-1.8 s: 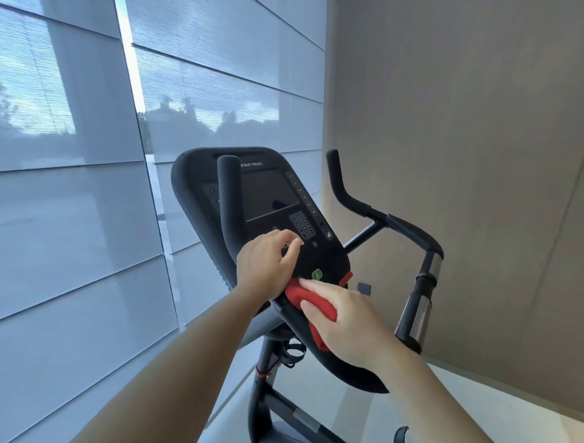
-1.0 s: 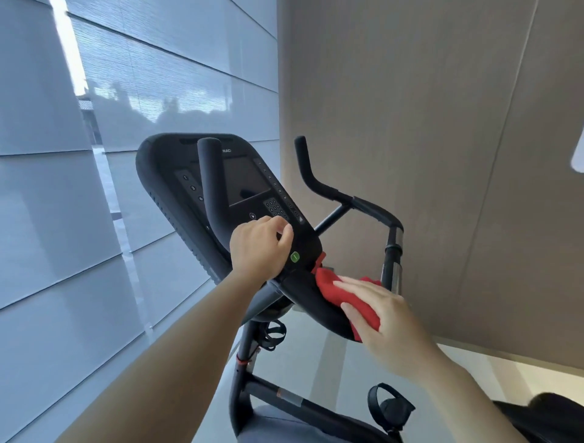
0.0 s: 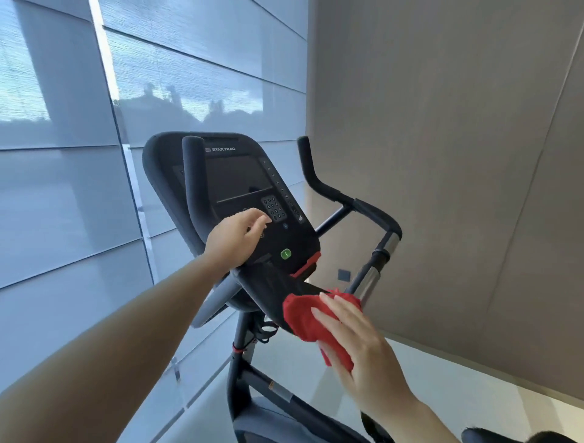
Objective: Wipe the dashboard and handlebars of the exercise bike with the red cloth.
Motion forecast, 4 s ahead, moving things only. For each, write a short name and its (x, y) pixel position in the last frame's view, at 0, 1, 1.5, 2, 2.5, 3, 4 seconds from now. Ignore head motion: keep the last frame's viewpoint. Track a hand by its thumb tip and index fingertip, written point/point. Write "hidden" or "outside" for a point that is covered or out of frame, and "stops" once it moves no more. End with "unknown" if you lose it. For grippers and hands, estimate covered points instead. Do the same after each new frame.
red cloth: (315, 322) (342, 287) (288, 278) (293, 281) (292, 275) (305, 305) (316, 301)
left hand: (261, 216)/(269, 221) (279, 224)/(281, 233) (258, 215)/(262, 221) (262, 219)/(264, 228) (262, 220)/(262, 232) (261, 219)/(258, 234) (261, 219)/(265, 230)
right hand: (314, 338)/(307, 306) (333, 284)/(326, 283) (275, 281)/(281, 247) (282, 281)/(281, 266) (286, 266)/(286, 272) (294, 301)/(299, 281) (304, 302)/(313, 282)

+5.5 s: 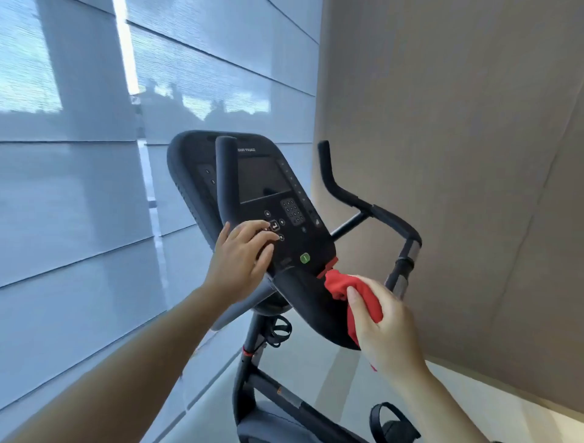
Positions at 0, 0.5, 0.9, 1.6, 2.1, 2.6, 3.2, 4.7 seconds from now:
red cloth: (354, 297) (276, 293) (292, 300) (343, 309) (385, 293) (386, 301) (369, 271) (348, 282)
left hand: (268, 243)/(276, 240) (231, 282)/(239, 253) (256, 258)/(268, 233) (303, 234)/(313, 224) (321, 232)/(320, 234) (325, 238)/(321, 244) (308, 229)/(314, 231) (299, 229)/(307, 238)
right hand: (349, 289)/(340, 280) (271, 308)/(267, 285) (285, 308)/(288, 276) (339, 309)/(338, 288) (375, 291)/(364, 285) (377, 294)/(369, 303) (372, 254)/(370, 277) (344, 282)/(332, 264)

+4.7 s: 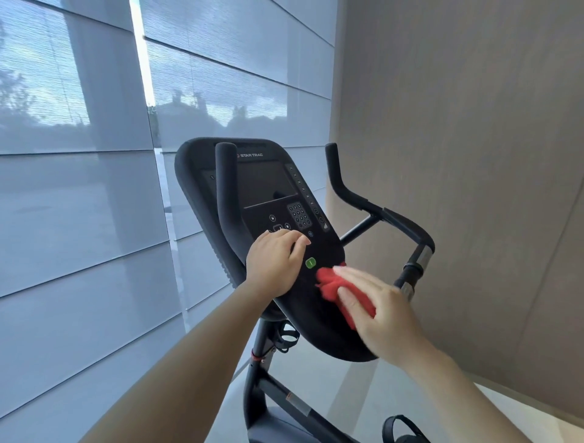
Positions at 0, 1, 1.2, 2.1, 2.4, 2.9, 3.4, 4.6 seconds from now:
red cloth: (342, 290) (417, 270) (392, 308) (391, 303) (391, 307) (389, 304) (390, 301) (397, 305)
left hand: (297, 234)/(307, 243) (334, 247)/(332, 252) (344, 256)/(340, 262) (337, 263)/(328, 265) (337, 263)/(329, 265) (342, 264)/(339, 267) (305, 249)/(309, 247) (349, 270)/(341, 274)
right hand: (337, 291)/(328, 271) (425, 263)/(408, 255) (386, 311)/(366, 300) (392, 304)/(378, 301) (392, 304)/(377, 305) (391, 299)/(382, 303) (390, 296)/(382, 306) (399, 316)/(382, 295)

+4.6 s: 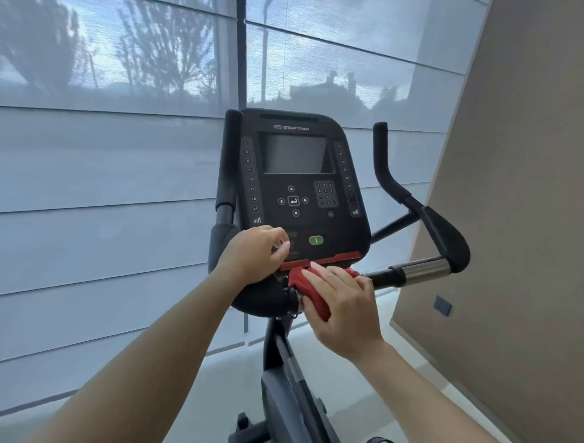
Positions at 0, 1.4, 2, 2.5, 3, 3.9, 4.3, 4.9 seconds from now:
red cloth: (312, 286) (326, 273) (318, 278) (311, 285) (333, 276) (370, 275) (432, 235) (401, 260)
left hand: (287, 240)/(287, 243) (290, 237)/(288, 241) (291, 238)/(289, 243) (290, 239)/(287, 247) (294, 238)/(297, 241) (336, 246)/(331, 254) (337, 247)/(333, 255) (359, 244)/(355, 251)
right hand: (304, 295)/(304, 271) (313, 270)/(327, 253) (316, 275)/(315, 270) (309, 284)/(306, 276) (328, 273)/(332, 269) (365, 275)/(361, 271) (445, 222)/(433, 229) (396, 257)/(394, 257)

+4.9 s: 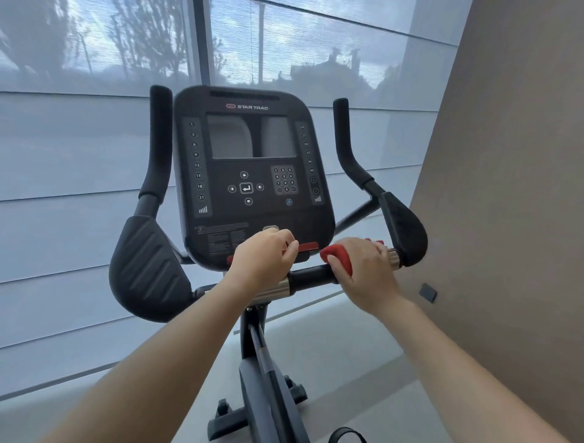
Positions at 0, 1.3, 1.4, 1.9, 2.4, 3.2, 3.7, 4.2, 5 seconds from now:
red cloth: (339, 255) (343, 259) (335, 264) (359, 252) (375, 255) (382, 254) (371, 257) (380, 258) (344, 262)
left hand: (294, 237)/(293, 244) (295, 240)/(293, 248) (296, 240)/(292, 248) (293, 242)/(290, 244) (325, 239)/(317, 245) (324, 235)/(316, 239) (323, 236)/(315, 240) (330, 239)/(321, 245) (307, 236)/(296, 256)
right hand: (332, 252)/(334, 251) (336, 250)/(333, 258) (324, 260)/(324, 261) (350, 243)/(351, 253) (365, 254)/(361, 250) (376, 253)/(365, 250) (367, 261)/(363, 250) (370, 265)/(369, 251) (334, 262)/(328, 257)

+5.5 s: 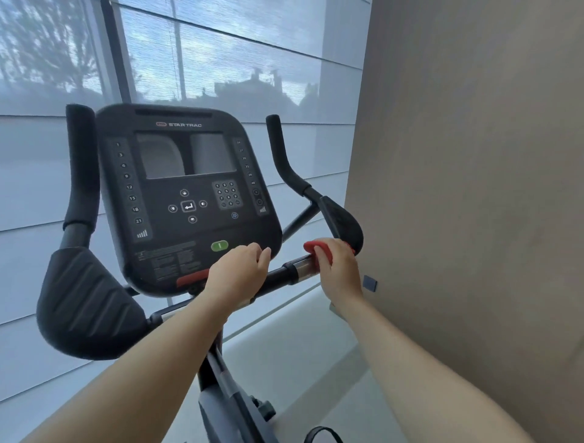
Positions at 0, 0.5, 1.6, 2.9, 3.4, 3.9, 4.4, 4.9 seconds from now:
red cloth: (320, 249) (342, 231) (348, 230) (342, 225) (339, 235) (329, 211) (337, 218) (354, 225)
left hand: (265, 246)/(257, 264) (319, 232)/(314, 247) (307, 230)/(302, 243) (308, 230)/(303, 244) (278, 218)/(277, 226) (298, 210)/(293, 219) (300, 216)/(296, 230) (302, 218)/(298, 232)
right hand: (318, 245)/(307, 245) (346, 227)/(338, 223) (348, 235)/(337, 227) (341, 229)/(332, 219) (335, 240)/(328, 245) (328, 210)/(324, 212) (337, 219)/(330, 223) (355, 229)/(345, 231)

